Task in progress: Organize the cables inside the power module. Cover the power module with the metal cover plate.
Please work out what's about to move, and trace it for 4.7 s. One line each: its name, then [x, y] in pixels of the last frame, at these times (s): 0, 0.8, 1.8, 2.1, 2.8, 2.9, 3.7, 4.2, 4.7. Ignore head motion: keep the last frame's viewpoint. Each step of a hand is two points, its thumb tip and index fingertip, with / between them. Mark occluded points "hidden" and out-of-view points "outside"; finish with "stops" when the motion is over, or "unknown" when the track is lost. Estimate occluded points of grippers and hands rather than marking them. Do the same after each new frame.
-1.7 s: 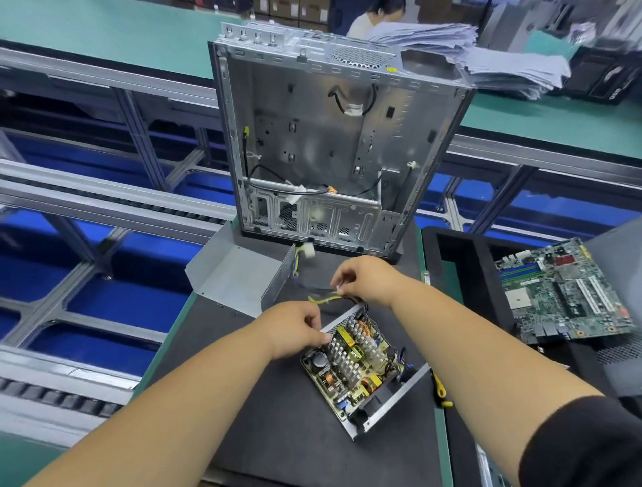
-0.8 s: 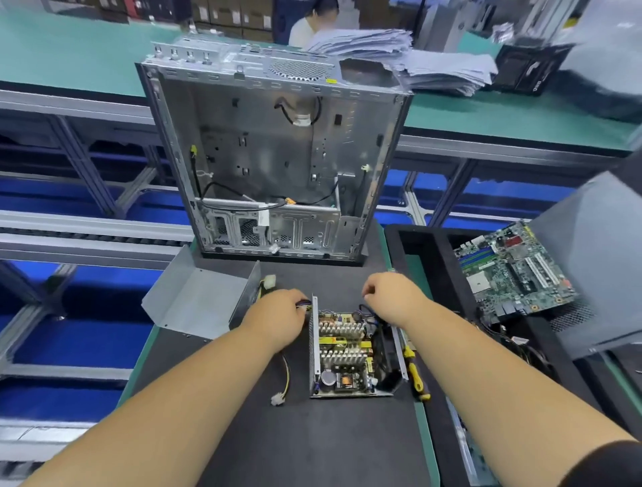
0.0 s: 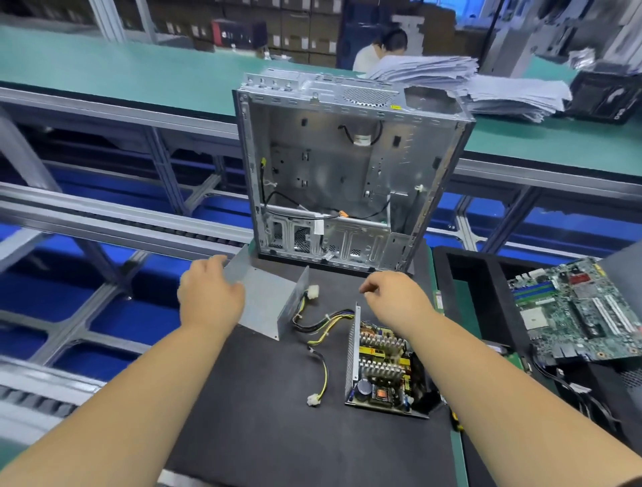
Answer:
gray metal cover plate: [265, 295] [248, 271] [364, 233] [387, 236] [428, 257] [438, 255] [424, 264] [412, 320] [403, 332]
left hand: [232, 284]/[221, 260] [188, 269]/[198, 279] [331, 294]/[336, 294] [351, 296]/[357, 297] [373, 301]/[375, 303] [371, 293]/[375, 297] [352, 277]/[355, 284] [363, 314]/[354, 314] [354, 319]/[352, 314]
right hand: [371, 290]/[358, 292] [344, 283]/[331, 288] [433, 259]/[409, 270] [449, 260]/[438, 267] [467, 248]/[519, 199] [485, 225]/[500, 232] [440, 273]/[452, 207] [427, 365]/[382, 263] [419, 380]/[368, 277]

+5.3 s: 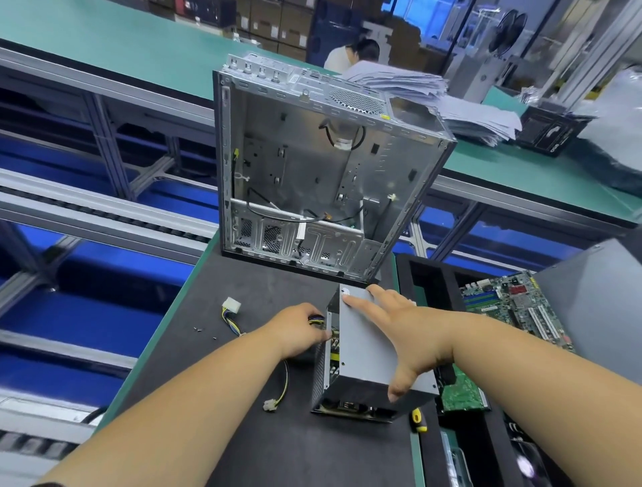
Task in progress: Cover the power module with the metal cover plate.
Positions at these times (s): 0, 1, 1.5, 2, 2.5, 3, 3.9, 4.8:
power supply module with cables: [361, 380] [358, 383] [361, 379] [366, 338] [367, 347] [367, 344] [367, 343] [359, 345]
gray metal cover plate: [373, 346] [361, 359] [364, 359] [364, 330] [366, 335] [364, 336] [363, 334] [356, 337]
left hand: [329, 333]/[322, 318] [334, 334]/[323, 318] [333, 339]/[323, 336] [329, 323]/[335, 292] [343, 307]/[338, 289] [337, 306]/[340, 298] [338, 300]/[339, 293] [317, 314]/[322, 317]
right hand: [393, 399]/[345, 292] [374, 412]/[333, 313] [382, 321]/[400, 319] [388, 312]/[404, 293] [384, 361]/[409, 335] [398, 313]/[397, 321] [352, 328]/[376, 272] [345, 354]/[352, 291]

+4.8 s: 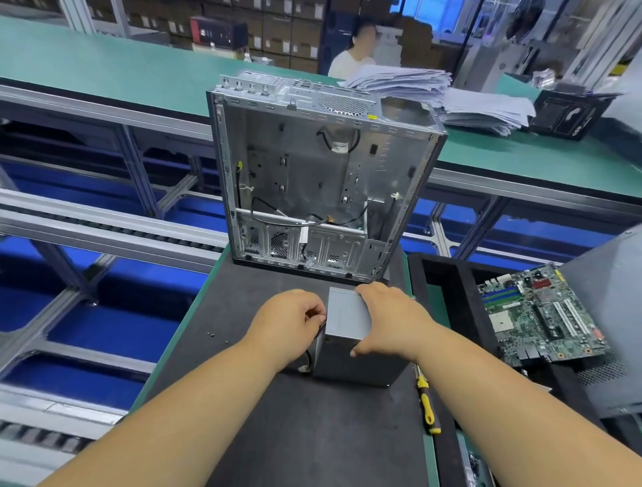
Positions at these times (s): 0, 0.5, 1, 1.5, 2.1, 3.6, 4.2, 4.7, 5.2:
power supply module with cables: [359, 343] [362, 331] [355, 321] [344, 351] [354, 345] [355, 345] [347, 345] [344, 360] [343, 361]
gray metal cover plate: [358, 336] [364, 324] [355, 316] [346, 344] [359, 338] [360, 337] [353, 338] [349, 347] [348, 349]
left hand: [319, 315]/[323, 318] [304, 293]/[305, 300] [335, 317]/[330, 303] [358, 352]/[349, 295] [371, 362]/[361, 282] [351, 361]/[344, 295] [348, 304]/[321, 316] [328, 331]/[325, 343] [322, 330]/[311, 352]
right hand: [347, 353]/[355, 291] [353, 332]/[369, 282] [378, 304]/[374, 296] [388, 322]/[399, 328] [376, 318]/[382, 312] [374, 319]/[377, 309] [398, 288]/[407, 263] [408, 322]/[407, 312] [411, 390]/[433, 375]

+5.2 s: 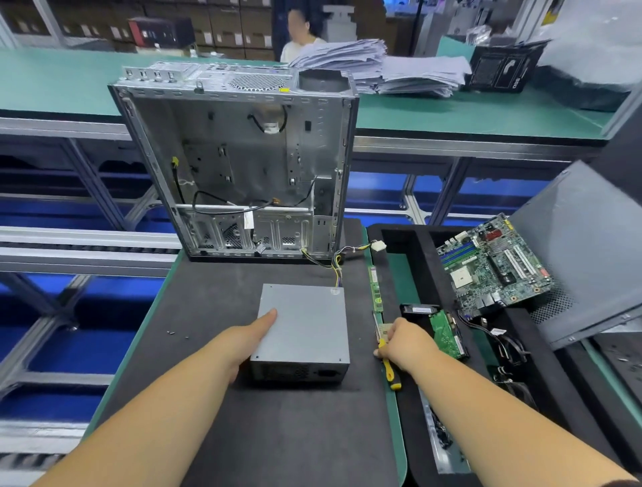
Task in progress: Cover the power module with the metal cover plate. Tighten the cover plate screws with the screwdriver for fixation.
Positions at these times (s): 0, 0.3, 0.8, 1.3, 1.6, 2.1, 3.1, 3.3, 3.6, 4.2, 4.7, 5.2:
yellow and black screwdriver: [386, 362] [394, 347] [302, 286] [234, 279] [217, 259] [136, 247] [162, 253] [193, 248] [200, 246] [273, 230] [273, 237] [268, 235]
small screw: [187, 336] [187, 336] hidden hidden hidden [160, 273] [195, 286] [207, 279] [217, 279] [268, 274] [270, 285] [269, 283]
left hand: [275, 309]/[271, 333] [261, 313]/[263, 339] [194, 340]/[193, 328] [189, 331]/[193, 327] [175, 304]/[175, 305] [155, 276]/[159, 272] [190, 292]/[192, 286] [205, 286]/[203, 280] [212, 284]/[214, 279] [274, 295]/[269, 279] [277, 292]/[272, 285] [274, 287]/[270, 289]
right hand: [373, 353]/[393, 336] [382, 334]/[391, 332] [310, 286]/[308, 283] [269, 285]/[265, 278] [258, 274]/[257, 265] [200, 246]/[201, 246] [225, 251]/[230, 258] [253, 242]/[255, 248] [259, 247]/[255, 245] [283, 227]/[292, 231] [271, 239]/[284, 241] [263, 241]/[275, 239]

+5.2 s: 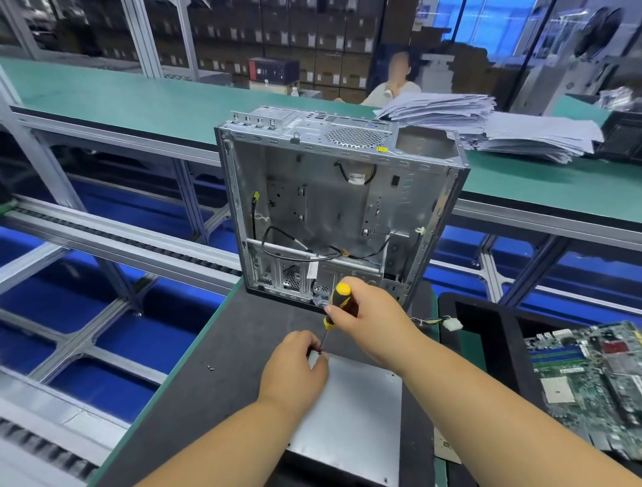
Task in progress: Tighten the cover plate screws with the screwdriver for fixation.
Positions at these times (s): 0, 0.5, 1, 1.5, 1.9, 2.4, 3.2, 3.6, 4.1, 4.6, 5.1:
yellow and black screwdriver: [333, 315] [330, 315] [324, 320] stops
right hand: [325, 306]/[337, 307] [325, 312]/[324, 293] [317, 298]/[312, 283] [315, 300]/[316, 285] [317, 296]/[317, 291] [313, 292]/[319, 283] [324, 295]/[333, 293] [312, 289]/[332, 295] [321, 298]/[315, 289] stops

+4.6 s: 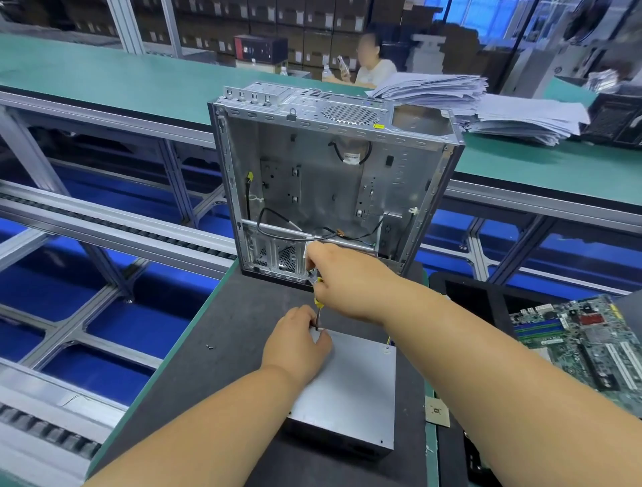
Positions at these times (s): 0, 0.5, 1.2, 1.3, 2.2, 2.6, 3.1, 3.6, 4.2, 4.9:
right hand: [320, 281]/[314, 270] [321, 277]/[314, 267] [309, 273]/[320, 269] [320, 278]/[314, 264] [309, 272]/[327, 272] [317, 271]/[329, 267] [311, 272]/[323, 275] [320, 281]/[317, 274] [318, 277]/[318, 271] [309, 280]/[326, 276]

